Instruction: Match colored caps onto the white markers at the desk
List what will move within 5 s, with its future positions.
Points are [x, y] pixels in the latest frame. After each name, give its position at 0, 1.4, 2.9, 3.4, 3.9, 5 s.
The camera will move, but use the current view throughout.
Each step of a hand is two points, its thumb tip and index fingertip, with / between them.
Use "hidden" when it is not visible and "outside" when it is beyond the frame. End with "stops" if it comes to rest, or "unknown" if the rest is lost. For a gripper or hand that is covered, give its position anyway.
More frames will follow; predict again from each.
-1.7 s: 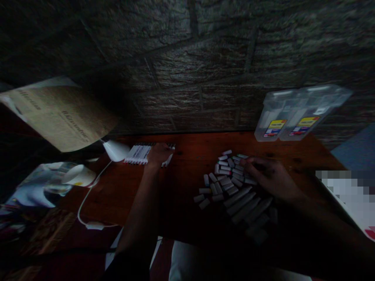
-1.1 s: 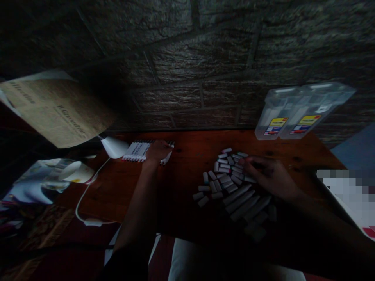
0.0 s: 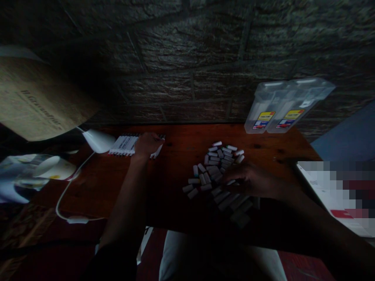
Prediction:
white marker: [224, 195] [217, 158] [169, 146] [162, 148] stops
white marker: [229, 201] [229, 201] [229, 201] [229, 201] [229, 201] [222, 196]
left hand: [163, 141]/[161, 142] [218, 158]/[220, 155] [169, 144]/[167, 144] [165, 143]/[163, 143] [164, 145]/[163, 145] [166, 141]/[165, 141]
right hand: [226, 191]/[219, 189] [223, 156]/[220, 153] [234, 152]/[231, 152] [231, 153]/[229, 153] [227, 189]/[220, 187] [230, 197]/[219, 192]

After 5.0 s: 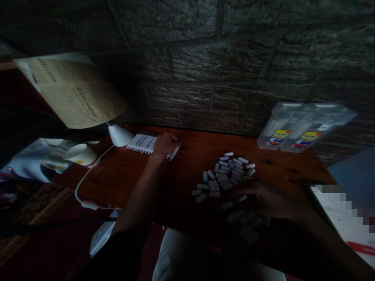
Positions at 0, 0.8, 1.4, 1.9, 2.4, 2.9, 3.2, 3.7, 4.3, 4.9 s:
white marker: [234, 202] [247, 162] [219, 170] [186, 152] [178, 151] stops
white marker: [236, 215] [236, 215] [236, 215] [236, 215] [236, 215] [236, 215] [238, 211] [237, 209] [243, 168] [241, 169]
left hand: [179, 143]/[178, 143] [210, 144]/[209, 148] [220, 172]/[224, 164] [189, 151]/[189, 149] [180, 148]/[179, 146] [181, 147]/[178, 145] stops
right hand: [239, 207]/[228, 200] [246, 162]/[243, 160] [227, 174]/[219, 168] [237, 168]/[229, 167] [234, 188]/[229, 187] [242, 209]/[236, 210] [242, 209]/[241, 212] [239, 208]/[236, 212] [242, 169]/[239, 171] [242, 170]/[237, 168]

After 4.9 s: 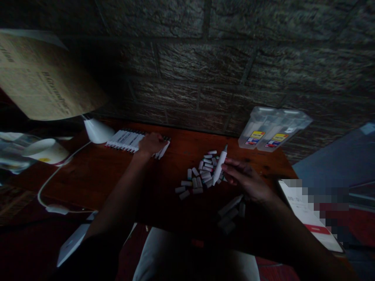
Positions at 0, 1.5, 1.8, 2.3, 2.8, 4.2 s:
white marker: [220, 165] [172, 147] [169, 150] stops
white marker: [230, 205] [230, 205] [230, 205] [226, 208] [225, 197] [221, 169]
left hand: [166, 143]/[163, 143] [175, 146]/[173, 145] [171, 147]/[169, 146] [172, 146]/[168, 146] stops
right hand: [222, 168]/[219, 166] [217, 167]/[214, 165] [215, 180]/[213, 180] [230, 210]/[221, 205] [225, 200]/[219, 198] [223, 165]/[225, 169]

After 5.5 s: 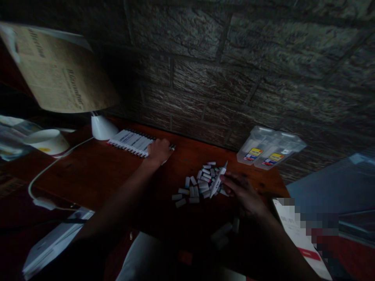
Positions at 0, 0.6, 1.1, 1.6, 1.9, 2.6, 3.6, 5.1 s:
white marker: [219, 180] [219, 179] [217, 174] [185, 155] [177, 157] [173, 156] stops
left hand: [172, 149]/[168, 146] [172, 149]/[169, 146] [213, 181]/[216, 178] [187, 157]/[187, 156] [181, 156]/[175, 158] [175, 153]/[172, 151] stops
right hand: [221, 177]/[221, 181] [221, 176]/[222, 180] [218, 175]/[215, 173] [222, 174]/[220, 170] [223, 174]/[221, 171] [222, 175]/[220, 177] stops

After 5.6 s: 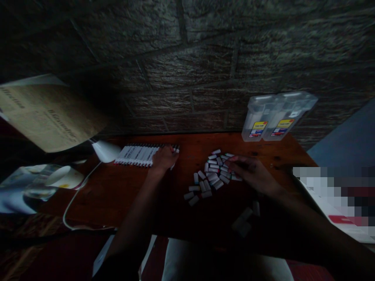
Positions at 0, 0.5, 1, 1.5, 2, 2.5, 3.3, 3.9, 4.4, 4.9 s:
left hand: [177, 154]/[173, 152] [178, 153]/[173, 153] [164, 141]/[163, 145] [191, 146]/[191, 143] [207, 161]/[210, 151] [207, 161]/[212, 152] [211, 166]/[215, 153] [209, 163]/[214, 152] [214, 167]/[220, 155] [212, 181]/[217, 152]
right hand: [227, 164]/[225, 165] [226, 164]/[225, 166] [226, 164]/[225, 166] [228, 164]/[226, 165] [236, 159]/[234, 157] [242, 240]/[227, 230] [237, 188]/[234, 186] [244, 192]/[239, 181] [241, 211]/[246, 171] [236, 200]/[235, 164]

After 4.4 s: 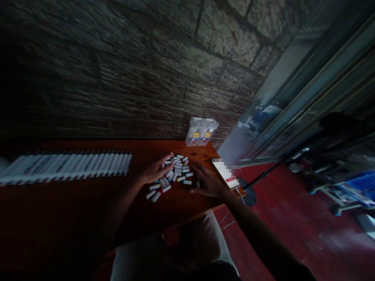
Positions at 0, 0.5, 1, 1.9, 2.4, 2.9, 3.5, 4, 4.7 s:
left hand: [173, 164]/[175, 156] [174, 173]/[175, 153] [171, 200]/[172, 165] [175, 193]/[174, 156] [178, 186]/[180, 158] [180, 190]/[177, 159] [175, 172]/[171, 154] [165, 163]/[163, 157] [164, 162]/[163, 159]
right hand: [191, 193]/[192, 166] [188, 186]/[186, 161] [177, 175]/[173, 159] [175, 160]/[168, 153] [177, 156]/[169, 153] [177, 167]/[172, 156] [188, 149]/[183, 153] [181, 158]/[181, 157] [184, 158]/[182, 158]

